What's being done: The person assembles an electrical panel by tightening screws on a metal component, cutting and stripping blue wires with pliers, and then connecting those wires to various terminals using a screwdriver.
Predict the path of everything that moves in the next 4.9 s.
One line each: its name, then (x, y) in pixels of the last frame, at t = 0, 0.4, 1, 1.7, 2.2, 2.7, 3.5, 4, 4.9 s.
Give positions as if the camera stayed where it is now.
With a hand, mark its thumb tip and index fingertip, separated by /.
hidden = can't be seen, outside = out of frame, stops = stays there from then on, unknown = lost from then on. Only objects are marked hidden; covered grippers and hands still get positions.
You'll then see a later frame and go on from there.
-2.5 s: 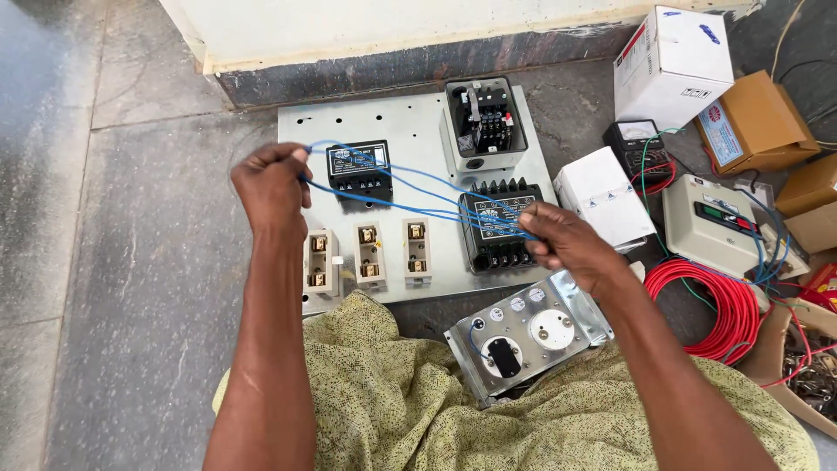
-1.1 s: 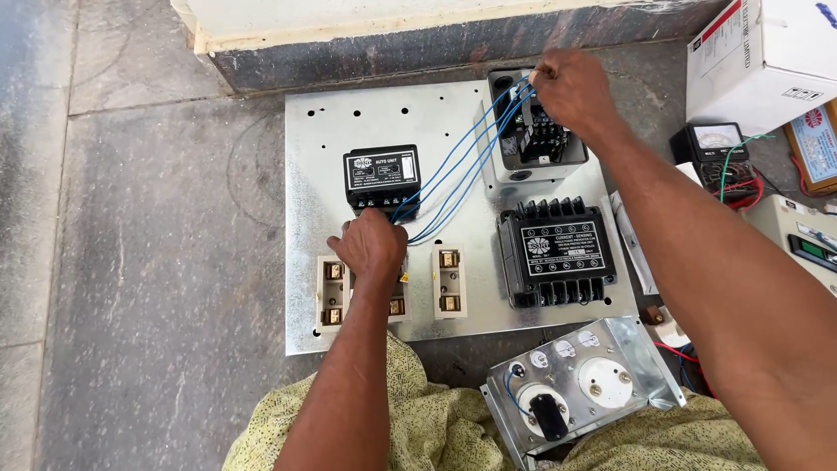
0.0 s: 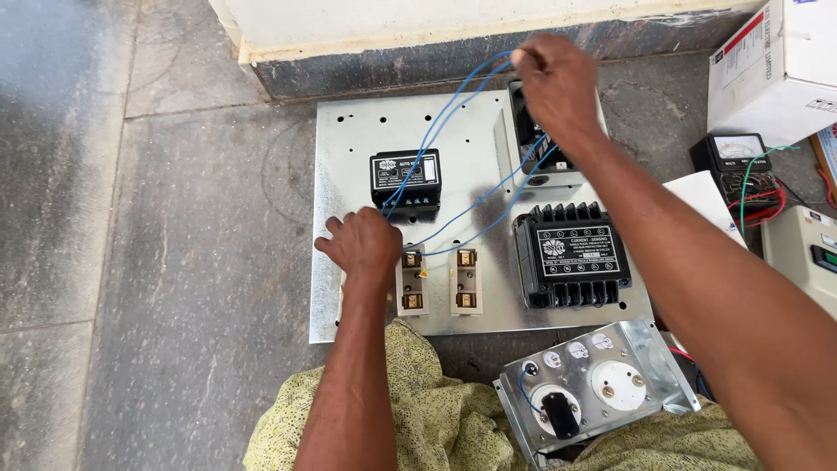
bunch of blue wires: (425, 170) (378, 236) (395, 238) (430, 178) (465, 252) (455, 234) (525, 265) (524, 264) (498, 319)
left hand: (378, 234)/(375, 232) (351, 229)/(349, 234) (372, 237)/(370, 233) (445, 206)/(453, 207) (520, 272)/(527, 269) (518, 261)/(526, 260) (513, 272)/(517, 273) (506, 279)/(513, 273) (414, 277)/(413, 268)
right hand: (523, 60)/(521, 70) (416, 67)/(419, 74) (407, 89)/(406, 92) (547, 129)/(533, 136) (578, 180)/(583, 176) (572, 210)/(574, 194) (598, 281)/(604, 272) (585, 308)/(592, 311) (610, 362)/(602, 369)

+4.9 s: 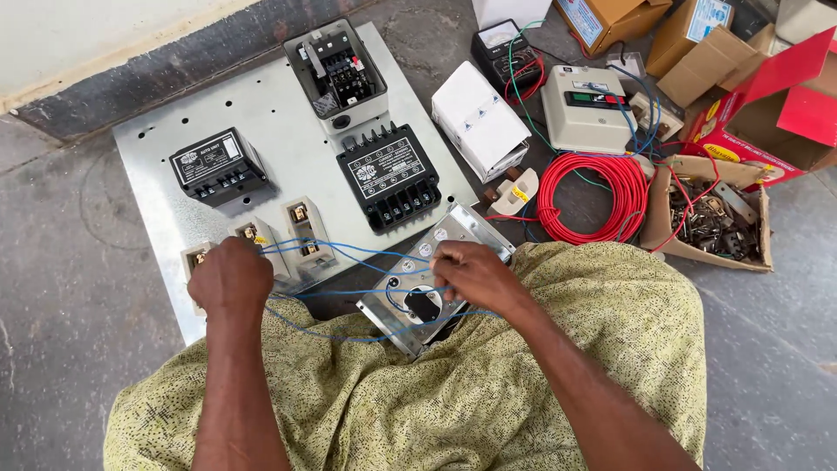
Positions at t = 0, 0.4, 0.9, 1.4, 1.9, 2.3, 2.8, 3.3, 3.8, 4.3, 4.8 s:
bunch of blue wires: (337, 268) (291, 279) (312, 311) (313, 312) (313, 316) (324, 318) stops
left hand: (251, 263)/(251, 256) (394, 282)/(408, 248) (411, 261)/(415, 260) (415, 266)/(419, 265) (420, 265)/(423, 261) (415, 260)/(416, 255) (416, 260)/(419, 255) (421, 264)/(423, 260) (419, 263)/(421, 262) (417, 262)/(417, 265) (418, 263)/(416, 269)
right hand: (437, 264)/(436, 272) (425, 265)/(426, 263) (421, 248)/(421, 269) (440, 245)/(435, 243) (429, 263)/(427, 255) (443, 248)/(441, 273) (436, 261)/(433, 252) (446, 250)/(435, 264) (433, 259)/(431, 269) (432, 274)/(433, 259) (444, 254)/(438, 270)

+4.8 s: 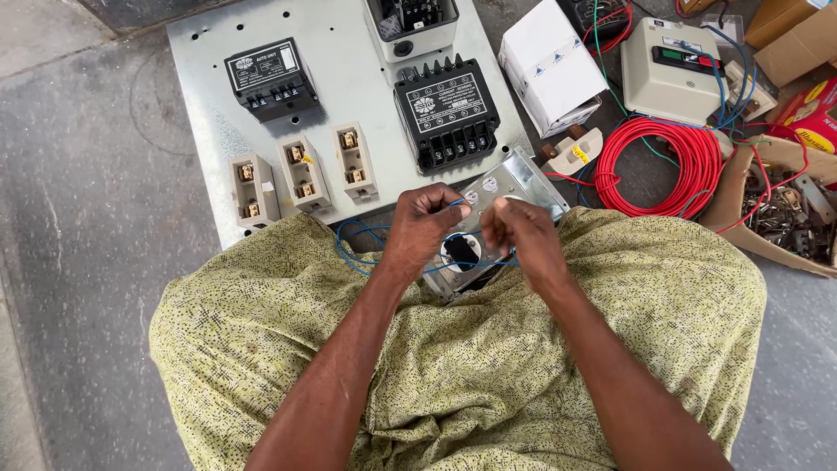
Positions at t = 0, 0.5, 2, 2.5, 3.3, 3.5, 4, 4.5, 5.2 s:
bunch of blue wires: (364, 254) (381, 255) (380, 217) (387, 243) (336, 231) (338, 238) (338, 242) (339, 240) (330, 238)
metal bracket with two round meters: (479, 229) (479, 229) (491, 153) (479, 97) (438, 97) stops
pink-handled pliers: hidden hidden (473, 202) (473, 202) (473, 202) (462, 196) (495, 199) hidden (349, 263)
left hand: (469, 209)/(467, 214) (471, 218)/(469, 212) (298, 161)/(306, 158) (325, 159)/(328, 149) (439, 201)/(442, 181) (436, 235)/(439, 212) (406, 221)/(414, 208) (427, 210)/(429, 201) (415, 192)/(418, 190)
right hand: (498, 203)/(488, 219) (528, 185)/(526, 186) (571, 147)/(582, 166) (561, 101)/(574, 118) (490, 203)/(494, 181) (478, 225)/(477, 191) (505, 179)/(527, 164) (494, 206)/(482, 212) (506, 235)/(506, 180)

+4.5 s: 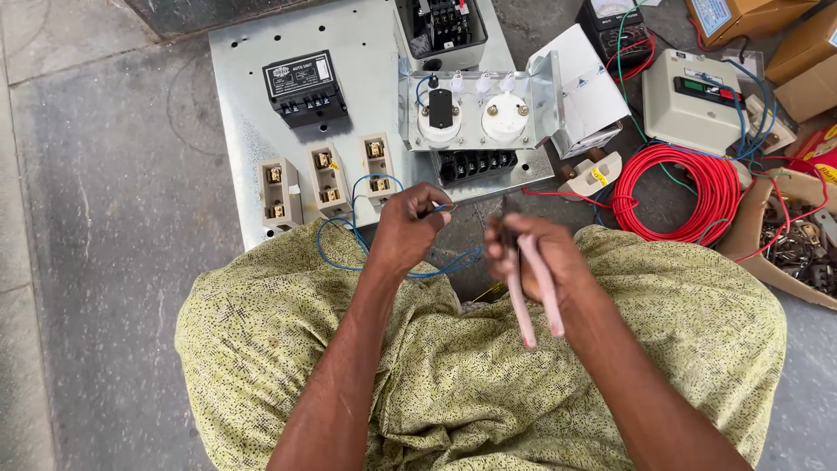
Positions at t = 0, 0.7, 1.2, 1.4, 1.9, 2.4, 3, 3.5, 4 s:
bunch of blue wires: (358, 242) (351, 240) (347, 240) (347, 236) (341, 242) (346, 245) (349, 242) (347, 241) (343, 237)
pink-handled pliers: hidden (449, 231) (451, 258) (422, 268) (345, 227) (415, 271) (372, 229) (427, 231) (417, 229)
left hand: (446, 219)/(448, 211) (435, 201)/(438, 199) (436, 202)/(437, 202) (436, 202)/(428, 203) (426, 195)/(424, 200) (434, 205)/(430, 204) (426, 198)/(440, 211) (433, 206)/(438, 213) (431, 204)/(433, 208)
right hand: (512, 218)/(499, 224) (520, 248)/(524, 194) (504, 281)/(499, 265) (510, 276)/(483, 271) (507, 250)/(504, 190) (506, 277)/(484, 275) (519, 243)/(511, 187) (521, 258)/(518, 220) (517, 259)/(512, 205)

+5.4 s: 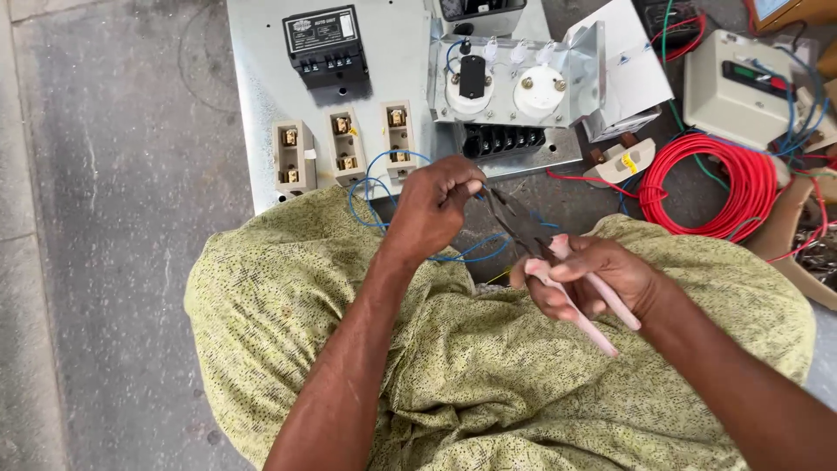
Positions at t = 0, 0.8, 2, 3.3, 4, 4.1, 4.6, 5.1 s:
bunch of blue wires: (375, 207) (375, 204) (379, 200) (380, 201) (382, 203) (383, 203) (389, 199) (392, 198)
pink-handled pliers: (549, 262) (542, 249) (557, 234) (530, 214) (554, 220) (553, 219) (561, 212) (573, 201)
left hand: (471, 185)/(482, 186) (469, 185)/(477, 185) (468, 177)/(471, 188) (470, 176)/(473, 184) (472, 175)/(471, 188) (473, 178)/(472, 191) (486, 186)/(482, 195) (495, 191)/(491, 201)
right hand: (537, 270)/(517, 271) (534, 263)/(539, 259) (547, 259)/(534, 236) (549, 247)/(553, 191) (567, 240)/(566, 221) (565, 240)/(568, 217) (507, 214)/(509, 191) (512, 204)/(517, 190)

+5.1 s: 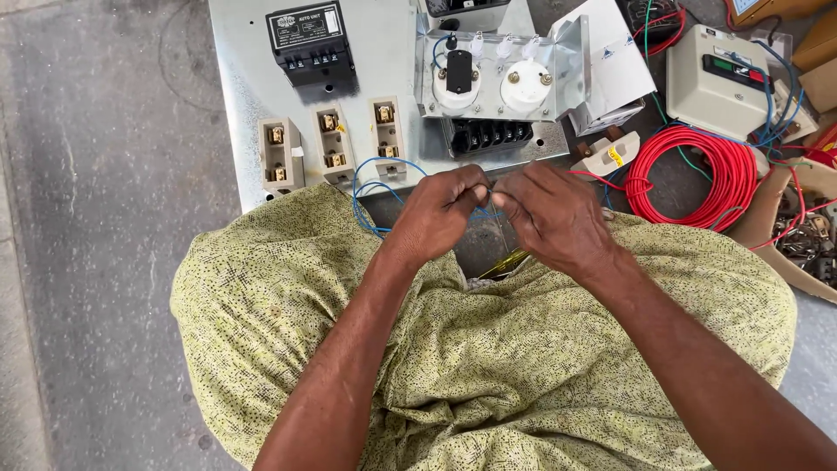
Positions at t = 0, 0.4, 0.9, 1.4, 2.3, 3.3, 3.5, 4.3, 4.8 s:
bunch of blue wires: (379, 199) (382, 199) (430, 218) (434, 207) (495, 197) (465, 224) (472, 217) (464, 213) (458, 202)
metal bracket with two round meters: (498, 76) (498, 76) (498, 76) (498, 76) (544, 88) (535, 157) (514, 118) (490, 66) (509, 56)
pink-handled pliers: (559, 198) (575, 183) stops
yellow screwdriver: (505, 264) (505, 264) (512, 242) (614, 132) (585, 139) (526, 64) (525, 57) (518, 25) (497, 1)
left hand: (482, 190)/(479, 199) (475, 188)/(482, 197) (455, 132)/(449, 123) (412, 73)/(405, 71) (485, 176)/(483, 163) (463, 165)/(460, 148) (449, 138)/(430, 127) (436, 91)/(411, 104) (468, 109)/(462, 76)
right hand: (499, 202)/(503, 188) (511, 212)/(515, 226) (539, 243)/(527, 231) (640, 90)/(614, 99) (593, 93)/(600, 83) (509, 140)/(492, 100) (536, 36)/outside (557, 5)/(565, 11) (521, 18)/(520, 10)

